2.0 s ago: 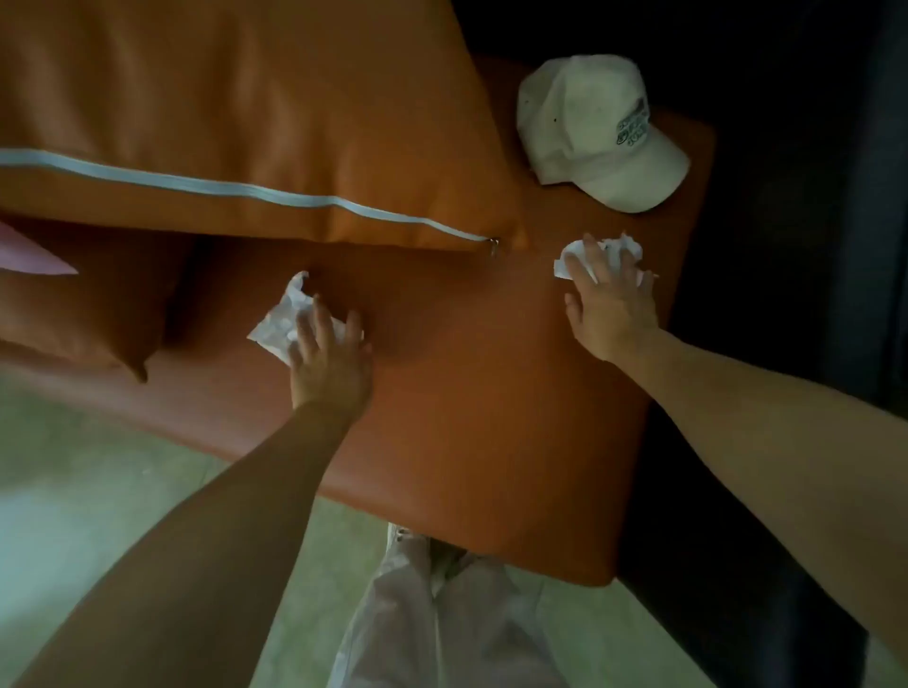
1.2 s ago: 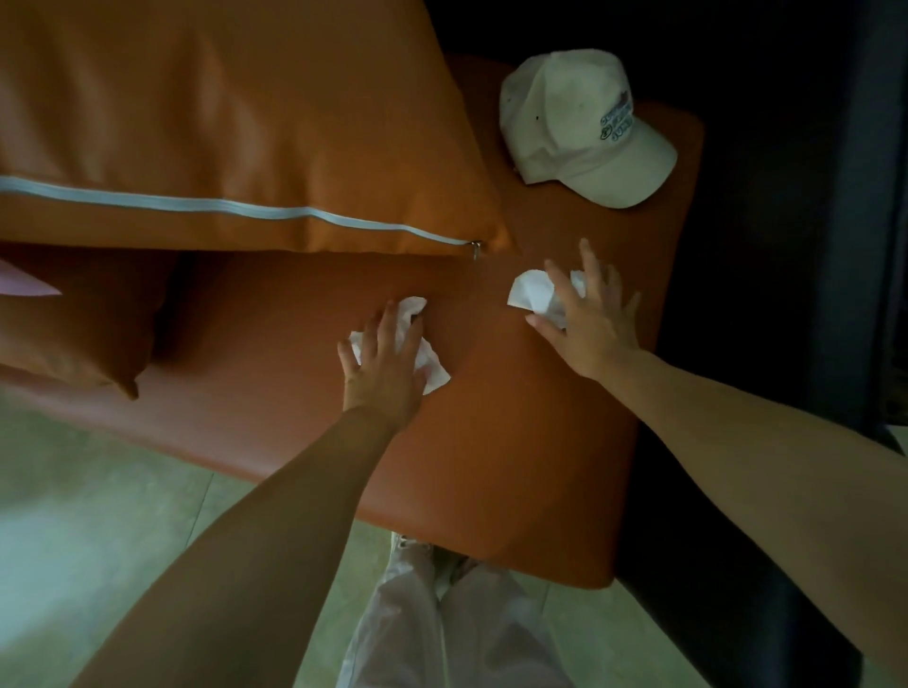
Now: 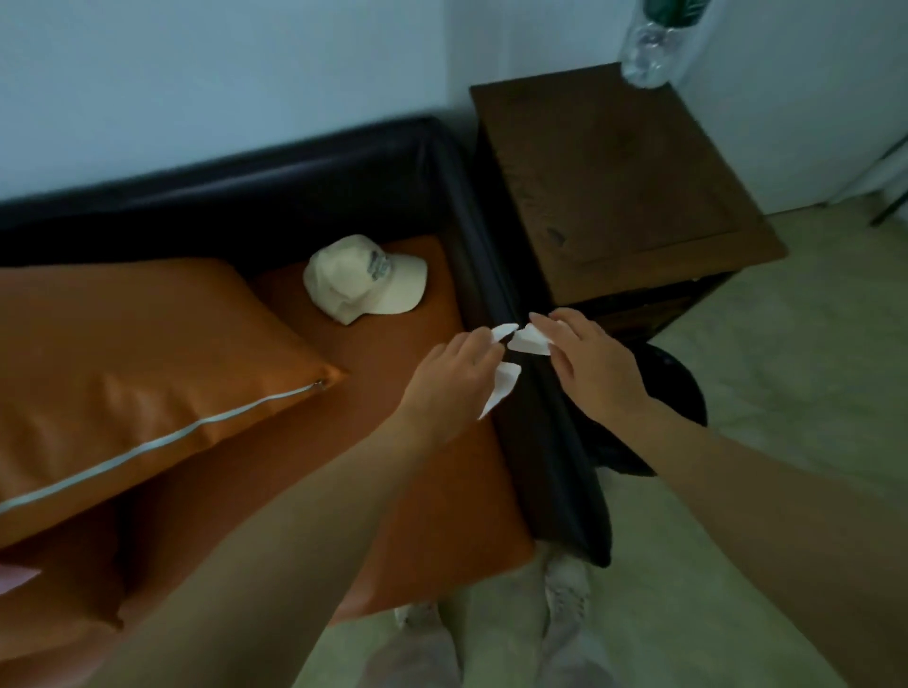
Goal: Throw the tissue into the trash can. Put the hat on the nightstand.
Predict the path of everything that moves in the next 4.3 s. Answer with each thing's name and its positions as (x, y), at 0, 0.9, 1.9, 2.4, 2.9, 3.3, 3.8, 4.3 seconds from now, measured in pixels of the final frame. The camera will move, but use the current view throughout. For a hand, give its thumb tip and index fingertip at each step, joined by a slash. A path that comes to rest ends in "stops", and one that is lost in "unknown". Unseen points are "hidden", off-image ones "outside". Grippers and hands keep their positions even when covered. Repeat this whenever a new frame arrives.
crumpled white tissue: (498, 372) (646, 423) hidden hidden hidden hidden hidden hidden
crumpled white tissue: (533, 339) (663, 412) hidden hidden hidden hidden hidden hidden
left hand: (482, 391)/(493, 353) (634, 413)/(638, 381) (641, 372)/(642, 330) (511, 351)/(505, 304) (373, 345)/(353, 302) (335, 283)/(315, 255) (332, 251)/(317, 236) (324, 266)/(327, 253)
right hand: (552, 347)/(537, 314) (679, 415)/(674, 405) (667, 386)/(653, 352) (563, 361)/(555, 330) (429, 346)/(422, 314) (399, 290)/(392, 269) (399, 283)/(394, 261) (395, 301)/(383, 267)

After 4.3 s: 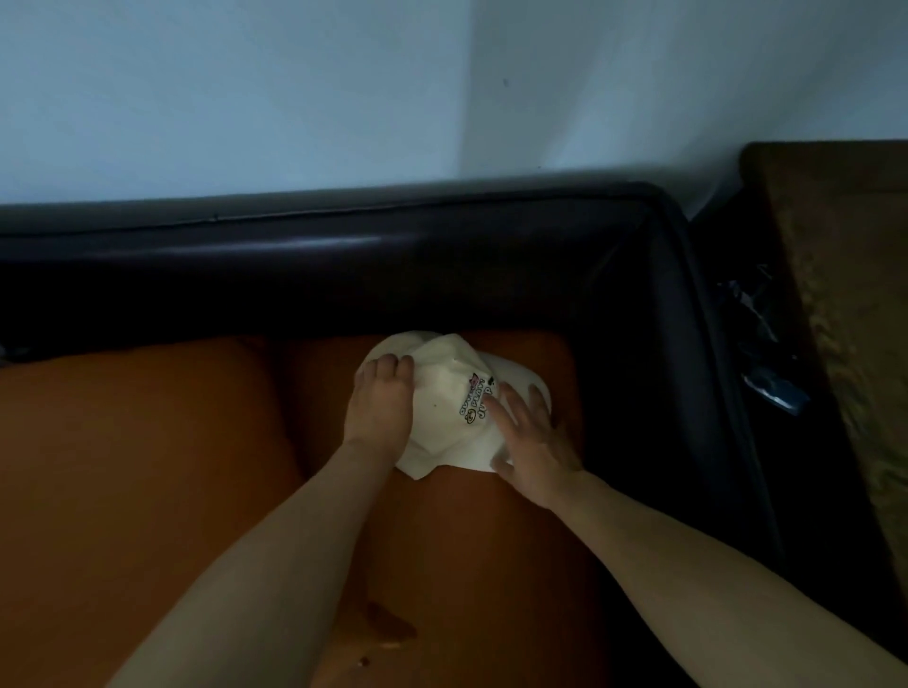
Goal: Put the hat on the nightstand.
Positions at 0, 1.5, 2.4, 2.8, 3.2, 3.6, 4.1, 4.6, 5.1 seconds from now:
cream baseball cap: (451, 404) outside outside outside outside outside outside outside outside
left hand: (396, 384)/(403, 357) outside/(369, 680) unknown
right hand: (495, 454)/(485, 392) outside unknown

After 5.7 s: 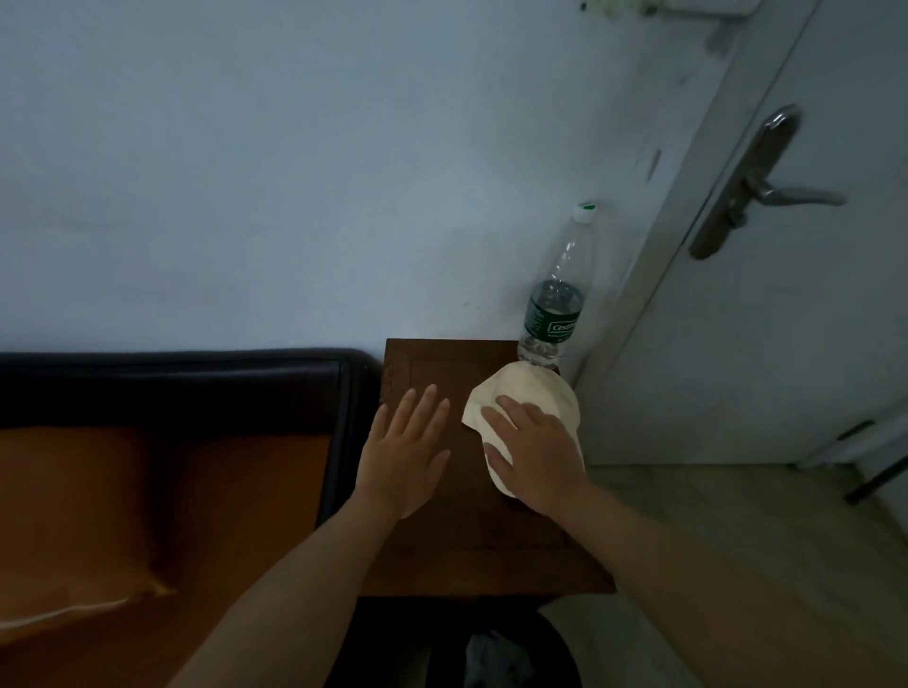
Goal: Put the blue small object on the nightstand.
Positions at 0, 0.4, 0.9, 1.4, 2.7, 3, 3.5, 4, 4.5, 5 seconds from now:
left hand: (450, 448)/(444, 397) (362, 547)/(340, 474) outside outside outside outside outside outside outside outside
right hand: (486, 443)/(486, 415) (418, 513)/(414, 472) outside/(48, 664) outside outside outside outside outside outside outside

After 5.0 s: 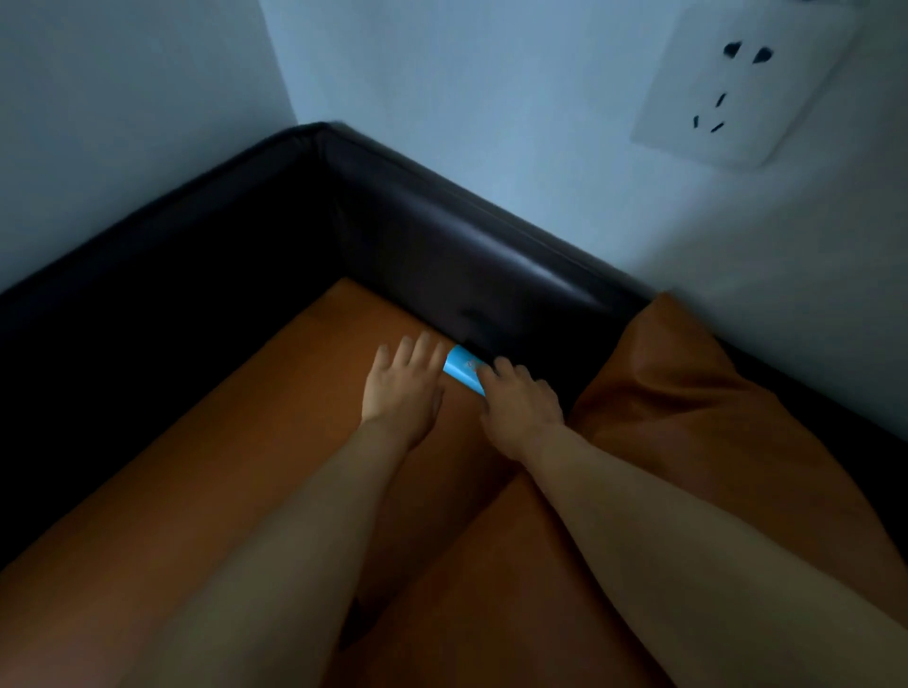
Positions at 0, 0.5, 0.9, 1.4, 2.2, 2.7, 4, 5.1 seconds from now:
small blue bottle: (472, 373) (488, 383) (472, 404) (445, 390) (627, 543) hidden hidden hidden
left hand: (443, 381)/(440, 331) (472, 377)/(483, 344) (443, 415)/(447, 379) (397, 422)/(407, 367) (446, 617)/(503, 464) unknown
right hand: (487, 398)/(482, 362) (507, 394)/(500, 367) (500, 412)/(489, 382) (483, 412)/(458, 357) (735, 661)/(697, 486) unknown

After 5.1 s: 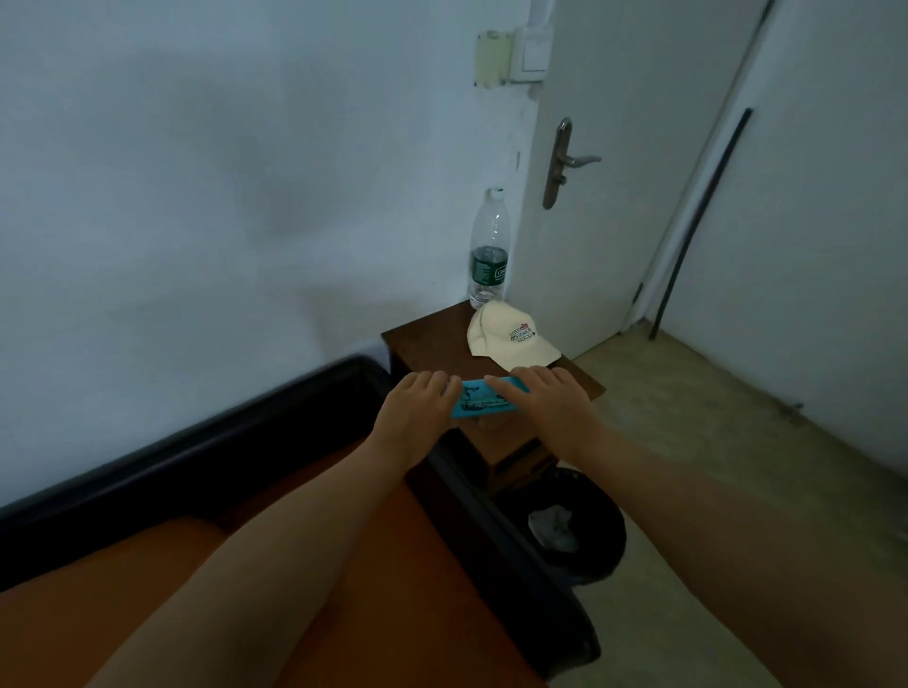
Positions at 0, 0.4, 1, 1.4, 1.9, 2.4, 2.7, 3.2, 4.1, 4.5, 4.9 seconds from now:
small blue bottle: (485, 396) (530, 362) (537, 325) (482, 301) (447, 289) (439, 294) (444, 289) (455, 283) (461, 278) stops
left hand: (441, 439)/(445, 391) (505, 403)/(500, 364) (529, 361)/(518, 327) (483, 316)/(466, 296) (454, 295)/(438, 280) (446, 301)/(435, 296) (451, 302)/(438, 294) (456, 300)/(453, 304) (468, 288)/(454, 274) (470, 303)/(452, 286) (498, 334)/(467, 312)
right hand: (539, 436)/(501, 386) (565, 363)/(539, 337) (574, 321)/(545, 302) (518, 296)/(492, 283) (458, 277)/(449, 274) (448, 282)/(436, 282) (456, 278)/(446, 258) (471, 278)/(461, 249) (480, 279)/(472, 261) (492, 293)/(482, 273) (512, 322)/(497, 304)

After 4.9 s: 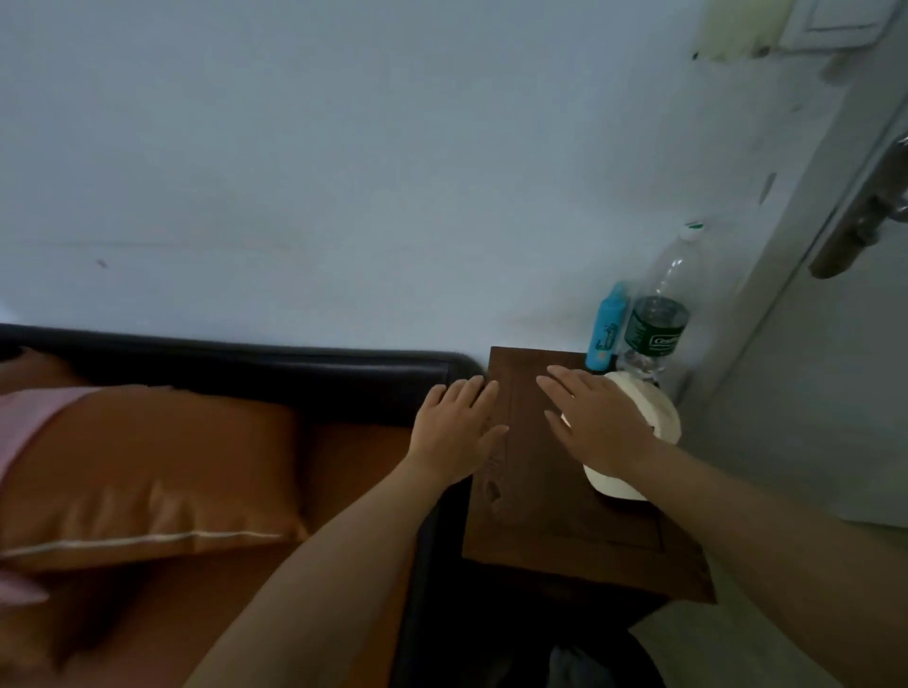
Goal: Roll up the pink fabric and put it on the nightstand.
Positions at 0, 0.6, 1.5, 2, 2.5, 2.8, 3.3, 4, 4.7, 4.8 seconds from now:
pink fabric strip: (26, 423) (26, 423) (26, 423) (26, 423) (26, 423) (26, 423) outside outside outside outside
left hand: (508, 420)/(494, 373) (296, 523)/(279, 465) outside outside outside outside outside outside outside outside
right hand: (552, 416)/(547, 382) (367, 501)/(360, 465) outside outside outside outside outside outside outside outside

